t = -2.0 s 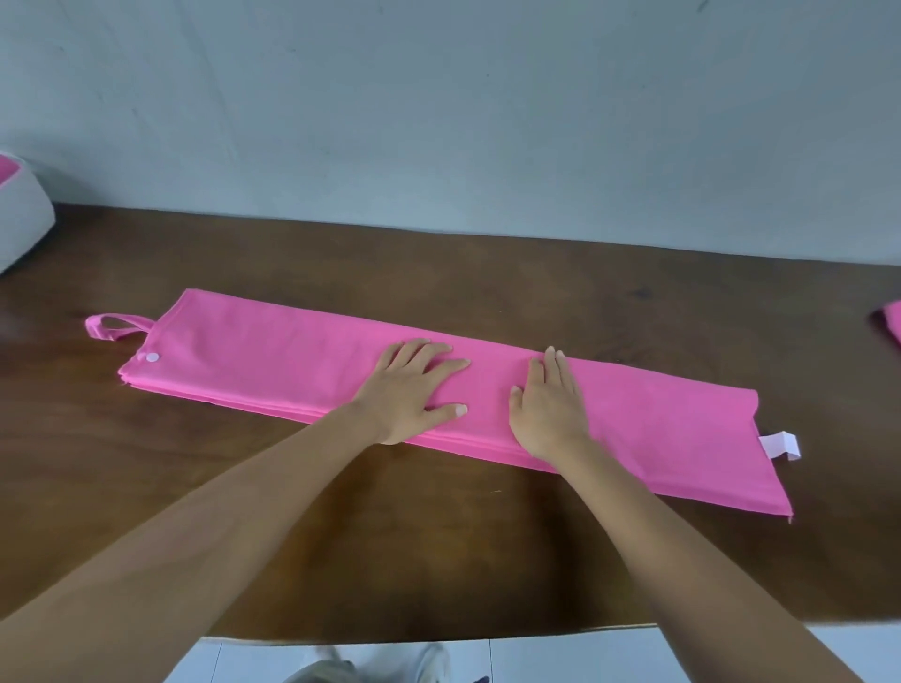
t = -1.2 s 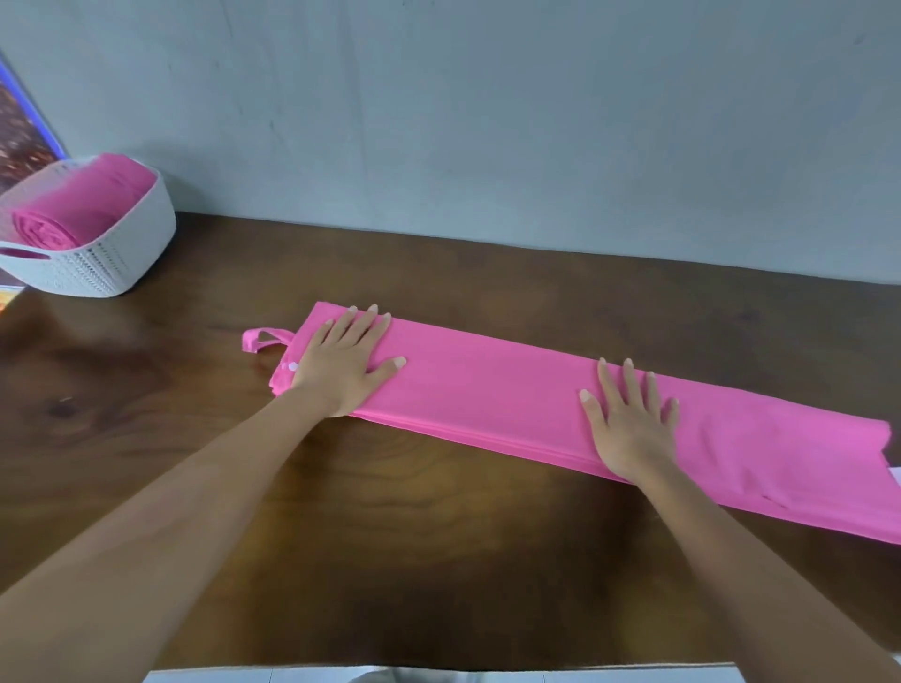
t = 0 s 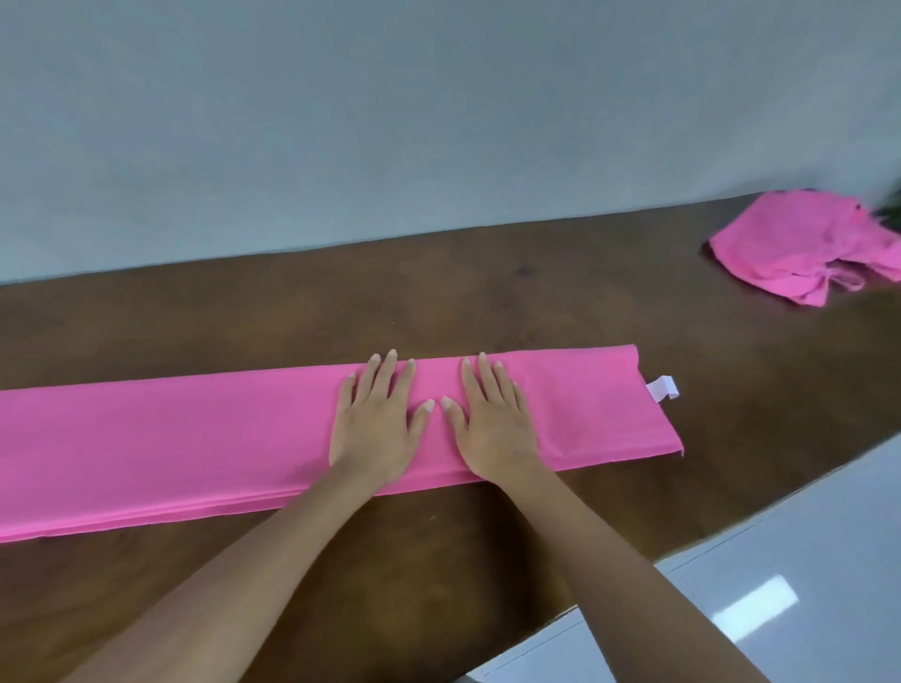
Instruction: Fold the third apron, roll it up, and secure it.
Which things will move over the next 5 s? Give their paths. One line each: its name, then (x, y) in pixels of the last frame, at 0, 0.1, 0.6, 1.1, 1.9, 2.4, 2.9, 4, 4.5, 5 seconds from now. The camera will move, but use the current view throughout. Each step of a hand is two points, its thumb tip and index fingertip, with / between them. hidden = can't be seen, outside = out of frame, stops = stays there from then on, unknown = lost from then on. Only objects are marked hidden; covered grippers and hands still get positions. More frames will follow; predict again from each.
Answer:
pink apron with strap loop: (239, 439) (239, 439) (239, 439) (239, 439) (239, 439) (239, 439) (346, 433) (360, 447) (368, 455) (355, 458)
left hand: (426, 396)/(408, 360) (431, 399)/(411, 359) (434, 399)/(415, 359) (433, 409)/(400, 374) (552, 533)/(494, 502) (630, 501)/(584, 487) (697, 413)/(664, 406) (707, 453)/(695, 459) (710, 456)/(701, 471) (677, 467)/(688, 470)
right hand: (447, 395)/(468, 357) (472, 398)/(493, 355) (586, 390)/(588, 347) (609, 392)/(606, 346) (608, 393)/(602, 354) (610, 394)/(598, 356) (680, 385)/(666, 380) (680, 423)/(667, 423) (685, 430)/(665, 424) (656, 408)/(659, 409)

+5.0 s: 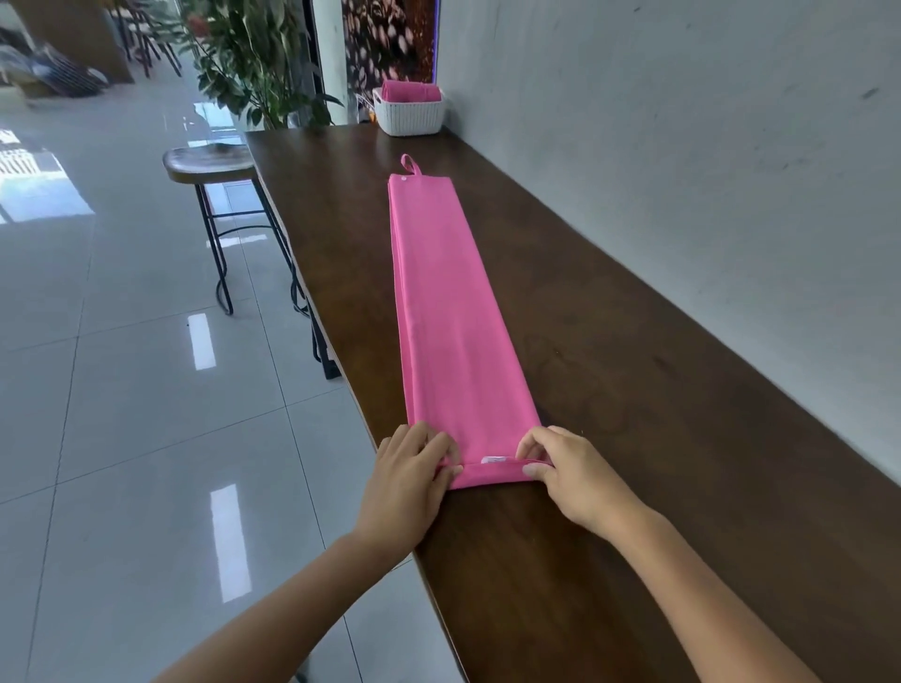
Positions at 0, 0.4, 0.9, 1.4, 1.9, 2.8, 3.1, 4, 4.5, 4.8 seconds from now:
left hand: (454, 462)/(449, 461) (465, 480)/(460, 475) (459, 456)/(439, 466) (456, 429)/(440, 436) (457, 454)/(454, 444) (429, 429)/(410, 431) (444, 451)/(443, 438) (427, 429)/(417, 443) (419, 434)/(417, 434) (414, 437)/(415, 425)
right hand: (523, 463)/(520, 459) (520, 487)/(518, 473) (521, 467)/(517, 462) (515, 432)/(528, 436) (515, 452)/(517, 442) (496, 435)/(506, 438) (493, 427)/(505, 430) (481, 448)/(488, 445) (483, 419)/(500, 424) (484, 420)/(494, 427)

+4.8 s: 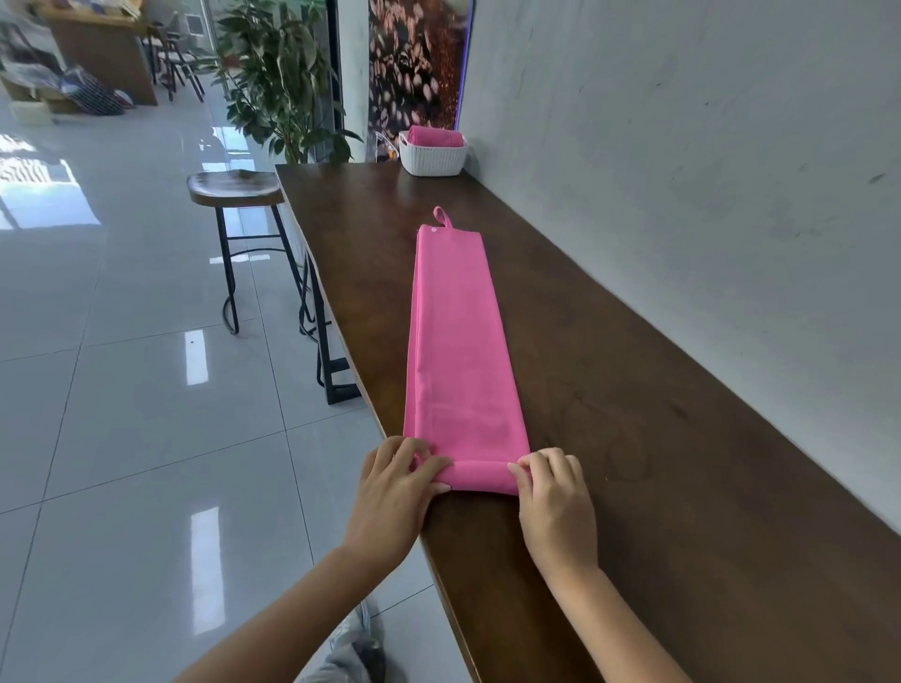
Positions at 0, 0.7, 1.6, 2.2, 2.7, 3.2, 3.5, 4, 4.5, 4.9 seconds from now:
pink apron with strap loop: (462, 362) (457, 364) (452, 358) (450, 389) (449, 376) (452, 375) (454, 406) (454, 398) (455, 387) (454, 381)
left hand: (447, 478)/(446, 464) (444, 454)/(419, 456) (434, 442)/(415, 447) (426, 472)/(398, 472) (423, 467)/(409, 447) (419, 440)/(400, 468) (421, 472)/(406, 488) (424, 488)/(417, 468) (424, 434)/(401, 459) (426, 423)/(405, 434)
right hand: (515, 463)/(523, 471) (519, 478)/(521, 465) (516, 446)/(522, 454) (514, 502)/(516, 496) (517, 447)/(533, 464) (508, 473)/(523, 447) (520, 514)/(527, 489) (513, 470)/(522, 480) (511, 458)/(518, 440) (508, 456)/(517, 434)

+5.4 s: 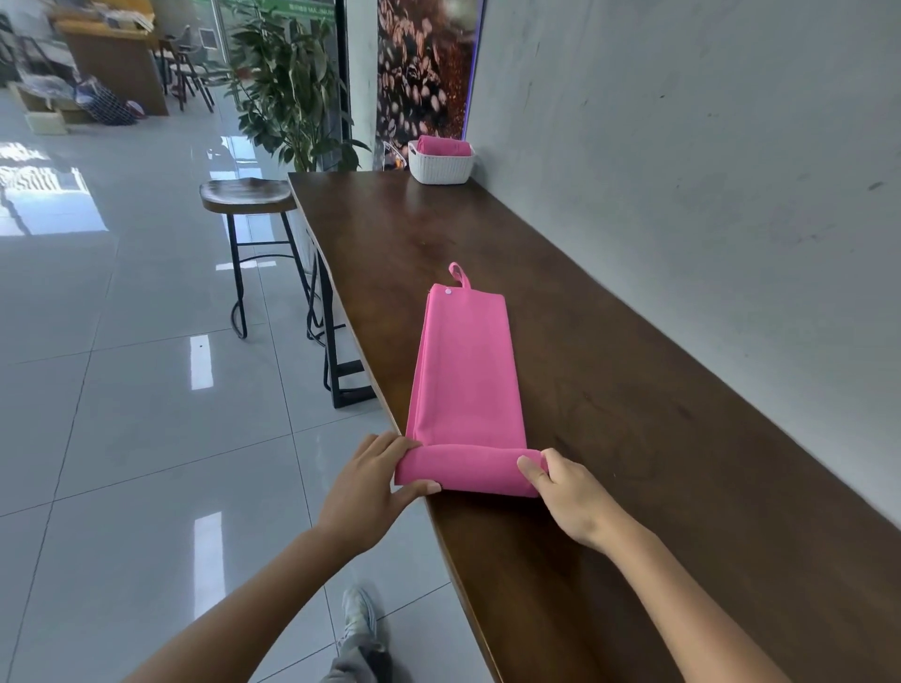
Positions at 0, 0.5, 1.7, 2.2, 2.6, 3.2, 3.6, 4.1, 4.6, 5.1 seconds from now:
pink apron with strap loop: (469, 399) (474, 428) (477, 407) (477, 423) (474, 426) (471, 413) (472, 410) (467, 426) (465, 414) (472, 446)
left hand: (441, 480)/(421, 443) (439, 476)/(423, 500) (473, 458)/(460, 422) (478, 471)/(463, 458) (478, 458)/(453, 459) (472, 445)/(459, 433) (476, 418)/(446, 438) (451, 444)/(435, 436) (457, 403)/(438, 420) (458, 429)/(442, 440)
right hand: (520, 455)/(527, 465) (529, 472)/(530, 477) (566, 414)/(518, 425) (506, 450)/(511, 418) (512, 450)/(506, 439) (518, 412)/(511, 416) (517, 427)/(520, 413) (508, 448)/(514, 436) (501, 397)/(510, 403) (504, 456)/(505, 449)

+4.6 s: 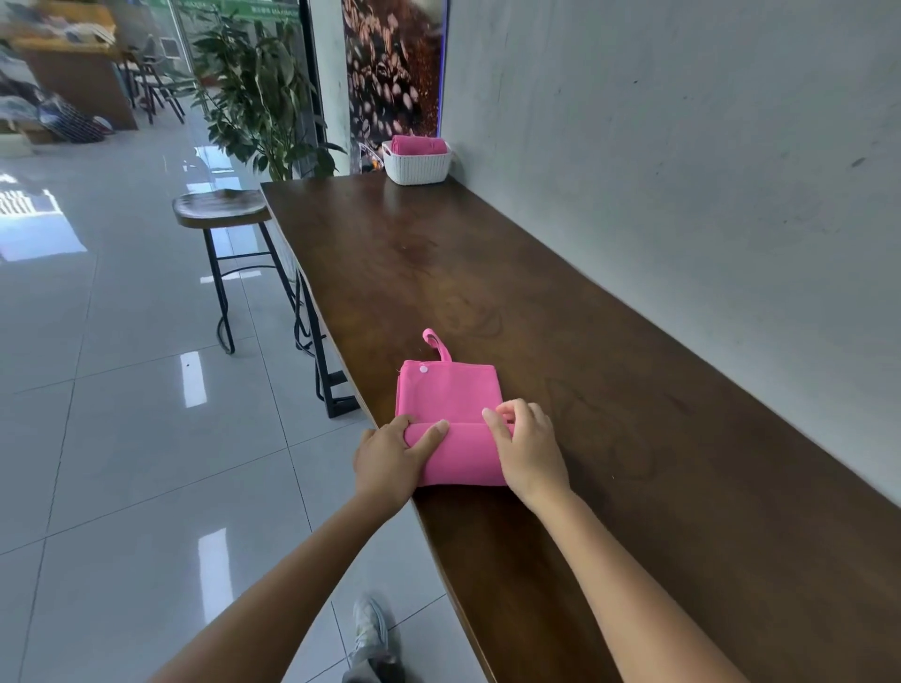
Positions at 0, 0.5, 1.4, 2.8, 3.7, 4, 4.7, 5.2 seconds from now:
pink apron with strap loop: (455, 427) (464, 460) (479, 475) (501, 444) (494, 502) (481, 507) (421, 510) (373, 485)
left hand: (445, 417)/(428, 434) (448, 445)/(433, 455) (452, 452)/(442, 479) (513, 484)/(480, 415) (546, 490)/(515, 436) (540, 466)/(502, 420) (441, 426)/(424, 404) (390, 413)/(376, 396)
right hand: (491, 406)/(501, 411) (497, 471)/(499, 460) (518, 439)/(523, 455) (540, 409)/(524, 410) (532, 440)/(545, 407) (551, 414)/(525, 416) (482, 529)/(480, 512) (486, 445)/(465, 474)

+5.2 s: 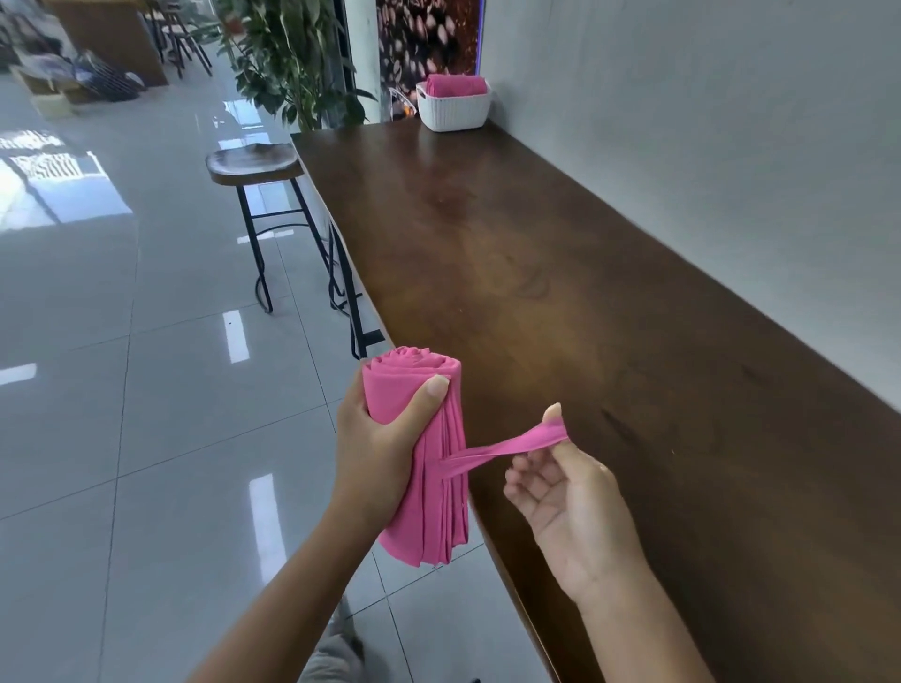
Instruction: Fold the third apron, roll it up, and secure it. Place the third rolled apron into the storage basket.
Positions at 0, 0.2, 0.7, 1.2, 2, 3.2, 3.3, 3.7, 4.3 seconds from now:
pink apron with strap loop: (422, 458) (391, 424) (266, 308) (197, 270) (216, 195) (360, 142) (367, 131) (389, 79) (426, 46)
left hand: (441, 382)/(422, 362) (407, 353)/(393, 338) (294, 258)/(302, 261) (173, 196)/(244, 219) (206, 222)/(222, 199) (352, 147)/(343, 144) (358, 134)/(350, 132) (381, 88)/(369, 85) (424, 59)/(408, 55)
right hand: (544, 418)/(521, 449) (510, 382)/(485, 375) (270, 255)/(350, 259) (206, 229)/(248, 213) (207, 163)/(240, 139) (440, 185)/(464, 185) (441, 185)/(463, 186) (442, 186)/(465, 187) (440, 177)/(464, 181)

